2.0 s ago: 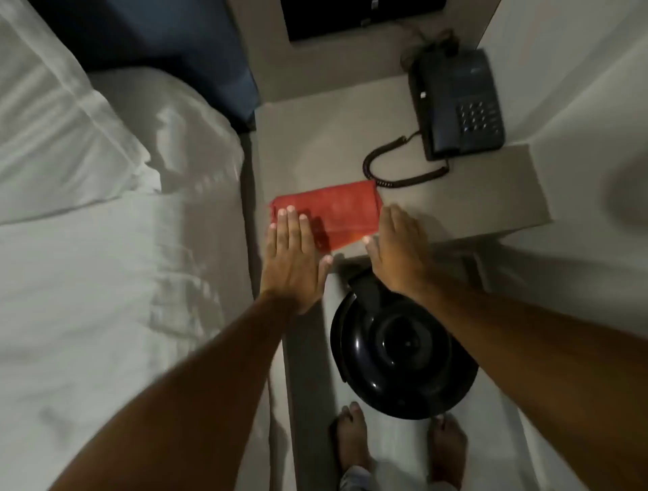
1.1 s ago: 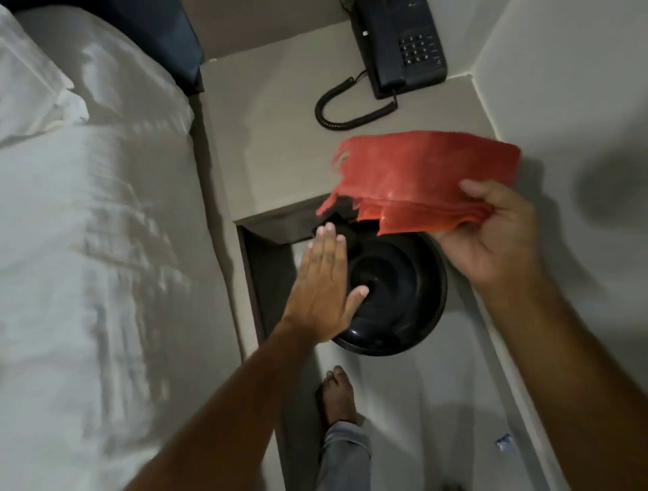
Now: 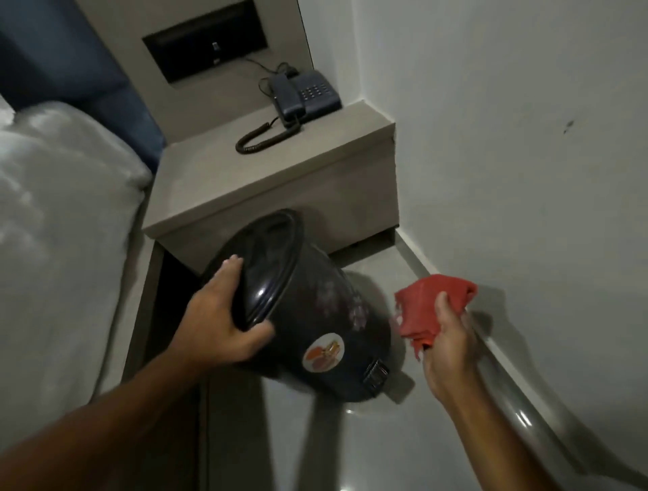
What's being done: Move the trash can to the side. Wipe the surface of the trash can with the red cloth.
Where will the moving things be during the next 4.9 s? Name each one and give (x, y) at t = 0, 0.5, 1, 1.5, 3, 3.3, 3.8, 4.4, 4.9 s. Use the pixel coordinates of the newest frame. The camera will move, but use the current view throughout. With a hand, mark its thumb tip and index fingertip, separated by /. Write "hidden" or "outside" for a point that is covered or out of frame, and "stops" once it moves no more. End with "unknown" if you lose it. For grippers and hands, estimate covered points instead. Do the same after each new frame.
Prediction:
red cloth: (430, 306) (300, 265) (359, 266) (316, 271) (393, 339) (370, 295) (360, 291) (357, 286) (402, 301)
black pedal trash can: (304, 309) (302, 306) (289, 307) (281, 316) (297, 321) (309, 309) (299, 326) (301, 310) (308, 322)
left hand: (275, 322)/(244, 256) (257, 312)/(235, 258) (255, 319)/(242, 252) (272, 287)/(249, 241) (294, 290)/(265, 227) (338, 283)/(294, 222) (326, 294)/(286, 260) (315, 297)/(281, 222) (285, 256)/(254, 267)
right hand: (439, 290)/(428, 284) (245, 295)/(272, 244) (314, 235)/(300, 264) (288, 280)/(294, 251) (357, 323)/(358, 304) (313, 321)/(340, 278) (330, 302)/(343, 260) (343, 292)/(343, 265) (369, 302)/(379, 281)

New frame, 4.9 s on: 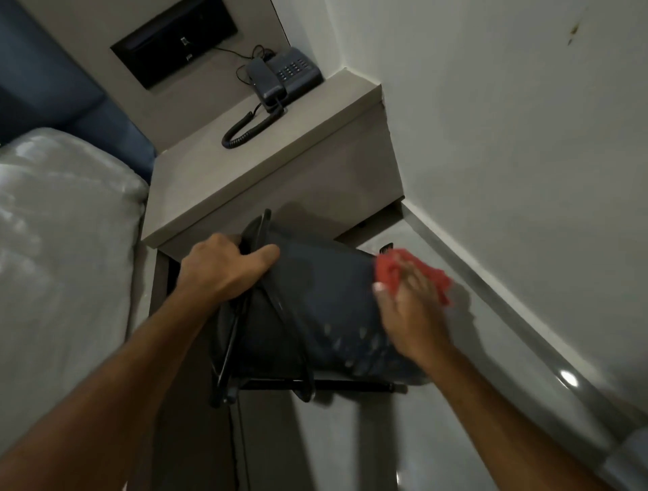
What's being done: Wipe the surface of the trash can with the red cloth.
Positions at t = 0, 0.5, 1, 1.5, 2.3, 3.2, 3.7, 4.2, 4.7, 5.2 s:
red cloth: (411, 273) (359, 242) (400, 274) (431, 274) (428, 272) (427, 255) (417, 255) (428, 268) (417, 274) (425, 256)
black pedal trash can: (319, 309) (323, 302) (324, 306) (326, 296) (325, 277) (329, 299) (328, 299) (315, 309) (316, 300) (328, 270)
left hand: (281, 243)/(253, 261) (303, 325)/(281, 215) (293, 244)/(264, 211) (299, 223)/(265, 203) (267, 366)/(308, 268) (310, 303)/(292, 239) (297, 284)/(273, 232) (285, 239)/(243, 239) (315, 193)/(271, 204) (346, 377)/(326, 229)
right hand: (377, 279)/(387, 257) (323, 251)/(335, 217) (372, 314)/(373, 270) (398, 298)/(408, 262) (400, 275)/(413, 251) (415, 256)/(419, 251) (409, 267)/(418, 250) (397, 287)/(412, 257) (403, 283)/(400, 270) (410, 251)/(404, 249)

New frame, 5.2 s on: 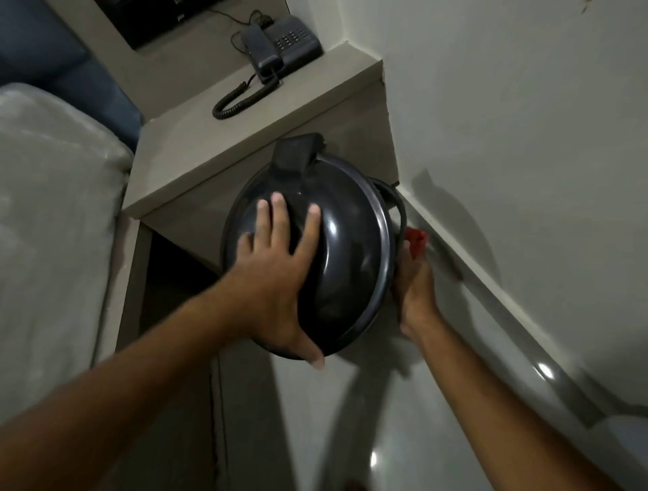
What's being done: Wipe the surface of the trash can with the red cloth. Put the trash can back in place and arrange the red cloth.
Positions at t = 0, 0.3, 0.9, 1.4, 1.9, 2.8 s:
red cloth: (415, 242) (421, 239) (380, 303) (332, 345) (177, 182) (111, 68)
black pedal trash can: (316, 251) (324, 228) (291, 262) (283, 251) stops
left hand: (326, 358)/(315, 206) (334, 319)/(324, 244) (320, 257)/(314, 232) (303, 266)/(306, 240) (163, 188)/(178, 231) (88, 83)/(84, 83)
right hand: (400, 236)/(395, 234) (407, 237)/(394, 238) (362, 308)/(359, 297) (352, 309)/(334, 318) (228, 143)/(185, 106) (130, 39)/(159, 52)

